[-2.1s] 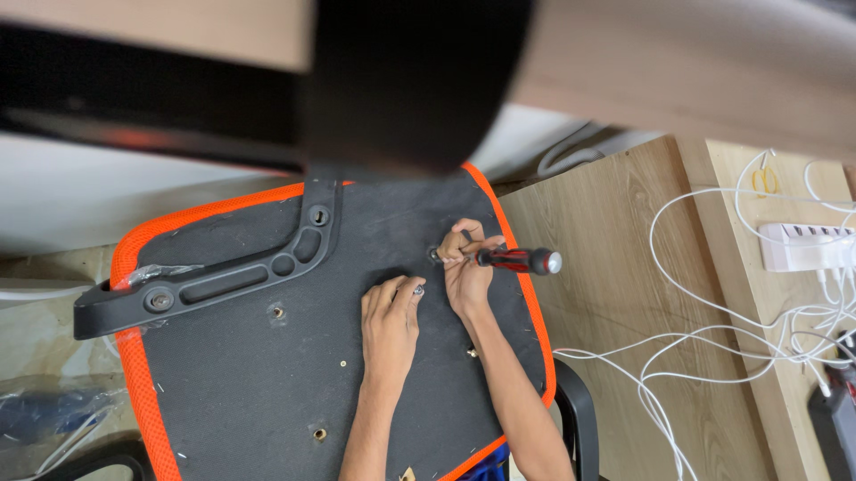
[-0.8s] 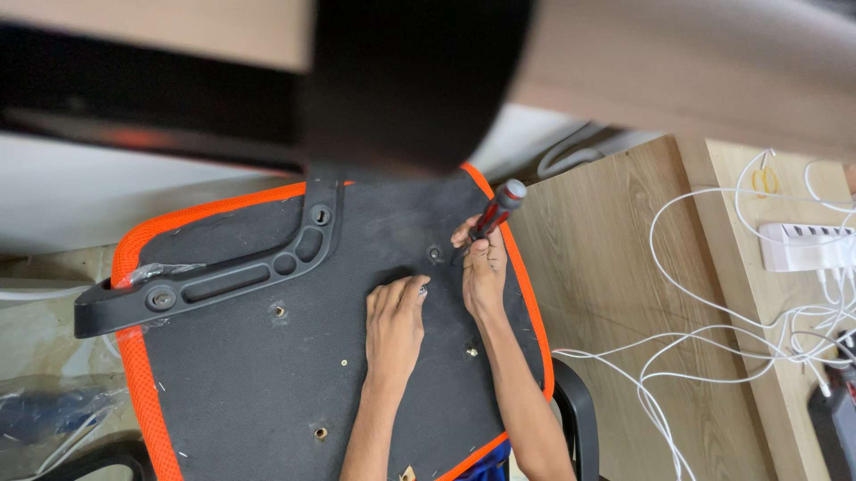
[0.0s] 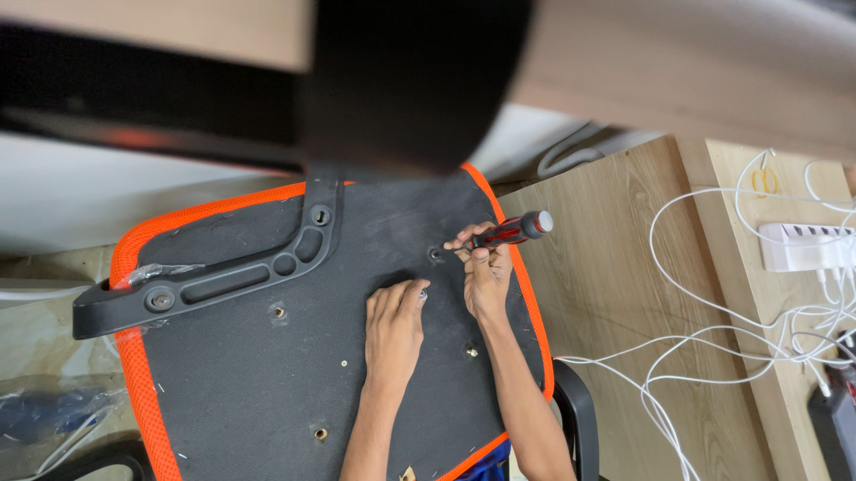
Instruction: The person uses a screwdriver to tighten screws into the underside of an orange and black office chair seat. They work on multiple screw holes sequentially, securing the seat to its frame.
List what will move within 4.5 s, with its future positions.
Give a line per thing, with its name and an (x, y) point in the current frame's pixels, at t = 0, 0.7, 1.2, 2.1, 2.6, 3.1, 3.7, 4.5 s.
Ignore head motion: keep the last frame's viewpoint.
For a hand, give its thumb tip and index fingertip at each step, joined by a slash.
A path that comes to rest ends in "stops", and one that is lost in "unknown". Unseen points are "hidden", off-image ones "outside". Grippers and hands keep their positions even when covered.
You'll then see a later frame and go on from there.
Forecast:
right hand: (479, 249)/(475, 232) (483, 248)/(479, 233) (480, 250)/(478, 236) (484, 250)/(492, 221) (477, 251)/(482, 219) (472, 249)/(482, 225) stops

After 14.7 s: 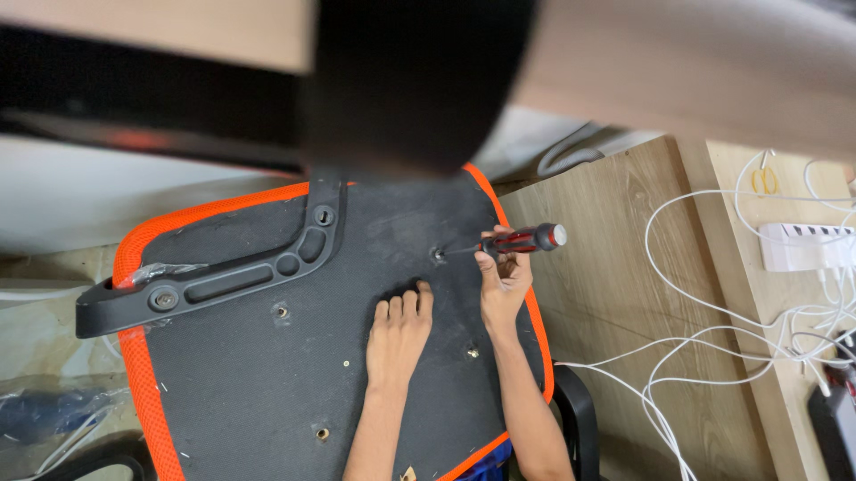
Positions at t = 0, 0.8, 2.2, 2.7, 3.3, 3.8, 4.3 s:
red and black screwdriver: (507, 243) (510, 242) (476, 264) (425, 252) stops
left hand: (409, 301)/(415, 281) (409, 301)/(415, 282) (439, 298)/(420, 287) (415, 287)/(400, 307) stops
right hand: (477, 252)/(497, 230) (481, 247)/(496, 227) (451, 286)/(453, 265) (432, 264)/(439, 247) (435, 265)/(441, 247) (433, 266)/(435, 250) (436, 264)/(428, 255)

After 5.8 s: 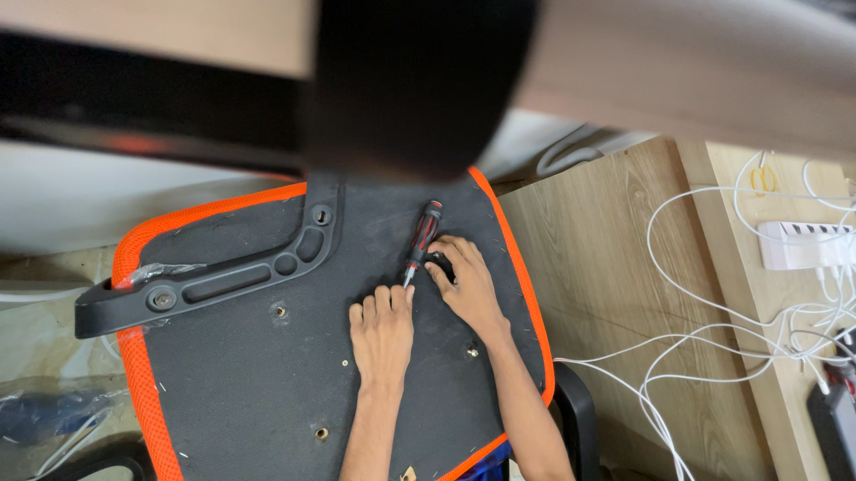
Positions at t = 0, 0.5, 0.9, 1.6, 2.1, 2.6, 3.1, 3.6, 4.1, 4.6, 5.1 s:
right hand: (428, 266)/(432, 248) (436, 256)/(442, 247) (434, 264)/(433, 251) (436, 260)/(433, 243) (431, 258)/(436, 242) (434, 259)/(446, 248) (432, 260)/(445, 249) (435, 259)/(443, 242) (447, 260)/(434, 246) (435, 259)/(444, 249) (439, 260)/(438, 246)

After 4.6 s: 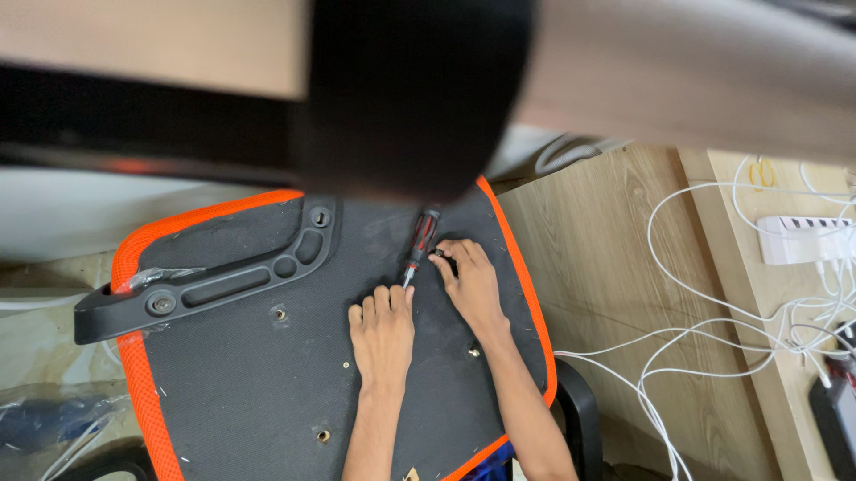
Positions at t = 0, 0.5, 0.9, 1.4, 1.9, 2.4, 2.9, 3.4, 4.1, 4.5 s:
right hand: (434, 259)/(442, 250) (438, 260)/(436, 246) (440, 260)/(437, 248) (436, 264)/(444, 244) (435, 263)/(435, 249) (442, 261)/(433, 246) (441, 259)/(442, 248) (440, 261)/(434, 247) (443, 259)/(441, 246) (452, 261)/(435, 245)

